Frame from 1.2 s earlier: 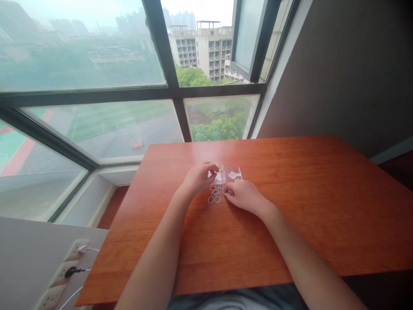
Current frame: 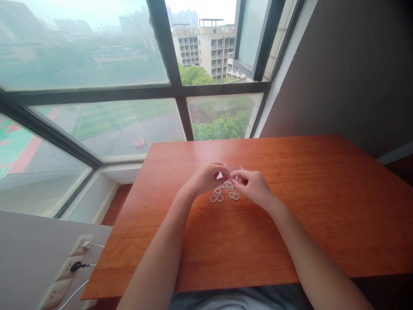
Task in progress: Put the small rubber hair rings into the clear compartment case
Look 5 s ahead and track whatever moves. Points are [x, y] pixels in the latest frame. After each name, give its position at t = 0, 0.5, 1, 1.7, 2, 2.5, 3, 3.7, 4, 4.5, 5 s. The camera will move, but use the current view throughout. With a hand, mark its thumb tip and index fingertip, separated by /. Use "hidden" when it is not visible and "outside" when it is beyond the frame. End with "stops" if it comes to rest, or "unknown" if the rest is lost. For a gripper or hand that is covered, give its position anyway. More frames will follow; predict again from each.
small white hair ring: [230, 177] [214, 167] hidden hidden hidden hidden hidden hidden hidden hidden hidden
small white hair ring: [223, 186] [223, 186] [223, 186] [223, 186] [223, 186] [223, 187] [226, 188] [228, 178] [229, 176] [214, 168] hidden
left hand: [226, 178]/[229, 181] [213, 166]/[214, 167] [210, 166]/[213, 164] [210, 166]/[213, 165] [210, 166]/[213, 165] [211, 166]/[214, 166] [212, 166]/[214, 167] [220, 171]/[223, 171] [226, 176]/[230, 178] [214, 167]/[216, 167] [211, 167]/[213, 166]
right hand: [232, 181]/[230, 181] [233, 181]/[231, 182] [233, 183]/[232, 185] [237, 192]/[237, 194] [231, 189]/[226, 187] [227, 189]/[227, 189] [229, 190]/[230, 192] [230, 181]/[229, 182] stops

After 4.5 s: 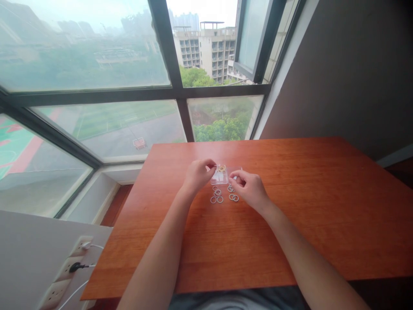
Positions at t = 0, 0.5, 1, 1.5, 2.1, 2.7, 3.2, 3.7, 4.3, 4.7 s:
small white hair ring: [236, 198] [236, 198] [236, 199] [233, 178] [231, 177] [216, 173] hidden hidden hidden hidden
small white hair ring: [232, 197] [232, 197] [232, 197] [232, 197] [232, 197] [232, 197] [232, 197] [232, 197] [231, 200] [231, 181]
left hand: [214, 169]/[217, 168] [212, 169]/[214, 167] [211, 167]/[213, 168] [214, 169]/[216, 168] [230, 179]/[232, 181] [214, 174]/[215, 174] [214, 172]/[216, 173] [215, 172]/[215, 174] [215, 172]/[216, 173] [218, 174]/[219, 175]
right hand: [231, 180]/[231, 181] [232, 183]/[231, 184] [240, 196]/[239, 199] [236, 181]/[235, 181] [235, 179]/[235, 179] [236, 181]/[234, 181] [235, 185]/[233, 187] [234, 197]/[234, 199] [234, 198]/[236, 200] [232, 183]/[232, 185]

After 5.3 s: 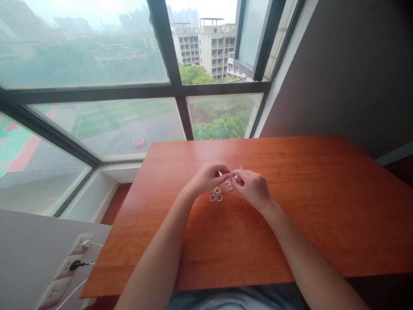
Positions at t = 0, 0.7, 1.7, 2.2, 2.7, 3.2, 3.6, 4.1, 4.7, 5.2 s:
small white hair ring: [230, 176] [215, 171] hidden hidden hidden hidden hidden hidden hidden hidden
small white hair ring: [230, 184] [230, 184] [230, 186] [229, 185] [229, 191] [229, 191] [229, 191] [229, 178] [231, 175] [227, 197]
left hand: [229, 176]/[230, 179] [214, 171]/[216, 172] [213, 170]/[215, 172] [216, 172]/[218, 173] [215, 171]/[217, 173] [216, 172]/[218, 173] [216, 172]/[218, 173] [218, 173]/[222, 173] [227, 175]/[231, 176] [221, 172]/[224, 173]
right hand: [232, 177]/[232, 178] [234, 177]/[232, 177] [233, 188]/[232, 188] [233, 186]/[232, 188] [235, 187]/[232, 188] [236, 188]/[234, 189] [234, 189]/[235, 191] [232, 181]/[231, 181] [233, 179]/[232, 179] [232, 186]/[229, 187]

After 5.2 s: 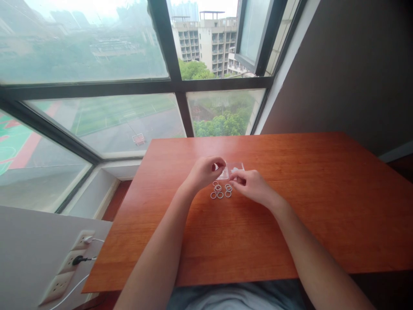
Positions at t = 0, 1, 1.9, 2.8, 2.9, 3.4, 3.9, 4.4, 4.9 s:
small white hair ring: [228, 194] [228, 194] [226, 194] [232, 172] [229, 171] [214, 168] hidden hidden hidden
small white hair ring: [229, 189] [229, 189] [229, 189] [229, 189] [229, 189] [229, 189] [228, 186] [229, 178] [229, 173]
left hand: [221, 169]/[225, 170] [219, 168]/[222, 169] [218, 167]/[221, 168] [227, 173]/[231, 174] [225, 171]/[228, 173] [213, 168]/[215, 169] [214, 167]/[215, 170] [215, 168]/[216, 170] [228, 173]/[227, 178]
right hand: [233, 183]/[230, 184] [235, 193]/[233, 197] [230, 192]/[231, 193] [235, 173]/[235, 174] [235, 172]/[235, 174] [234, 180]/[233, 181] [231, 187]/[232, 190] [233, 180]/[231, 181] [232, 178]/[230, 178]

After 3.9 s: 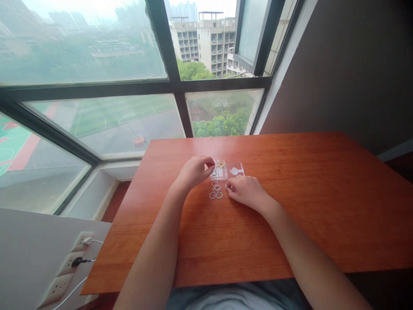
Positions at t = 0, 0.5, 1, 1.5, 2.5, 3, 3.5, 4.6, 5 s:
small white hair ring: [227, 186] [228, 178] [227, 174] [213, 169] hidden hidden hidden hidden hidden
small white hair ring: [227, 186] [227, 186] [227, 186] [227, 186] [226, 184] [225, 176] [225, 176] [213, 173] hidden
left hand: [213, 168]/[214, 170] [214, 168]/[215, 171] [227, 174]/[226, 178] [213, 168]/[212, 172] [216, 169]/[217, 171] [224, 173]/[223, 178] [224, 175]/[224, 179] [211, 169]/[213, 171] [211, 169]/[214, 170]
right hand: [231, 187]/[231, 190] [232, 181]/[230, 181] [231, 178]/[229, 179] [231, 180]/[229, 181] [230, 185]/[229, 186] [230, 180]/[229, 182] [230, 179]/[229, 182] [226, 186]/[222, 184] [223, 192]/[219, 192]

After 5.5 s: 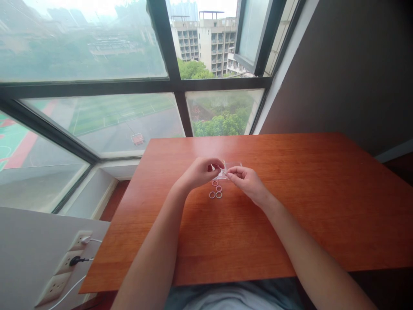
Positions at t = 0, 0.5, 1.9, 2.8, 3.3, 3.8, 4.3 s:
small white hair ring: [226, 172] [225, 171] [213, 172] hidden hidden hidden hidden
small white hair ring: [219, 195] [219, 195] [219, 194] [227, 174] [213, 169] [213, 173] hidden
left hand: [219, 171]/[224, 171] [221, 171]/[222, 173] [211, 168]/[214, 169] [223, 174]/[226, 175] [211, 169]/[214, 170] stops
right hand: [226, 174]/[225, 176] [228, 172]/[228, 173] [223, 196]/[223, 200] [229, 175]/[228, 177] [230, 171]/[230, 173] [228, 173]/[228, 174] [223, 190]/[223, 193]

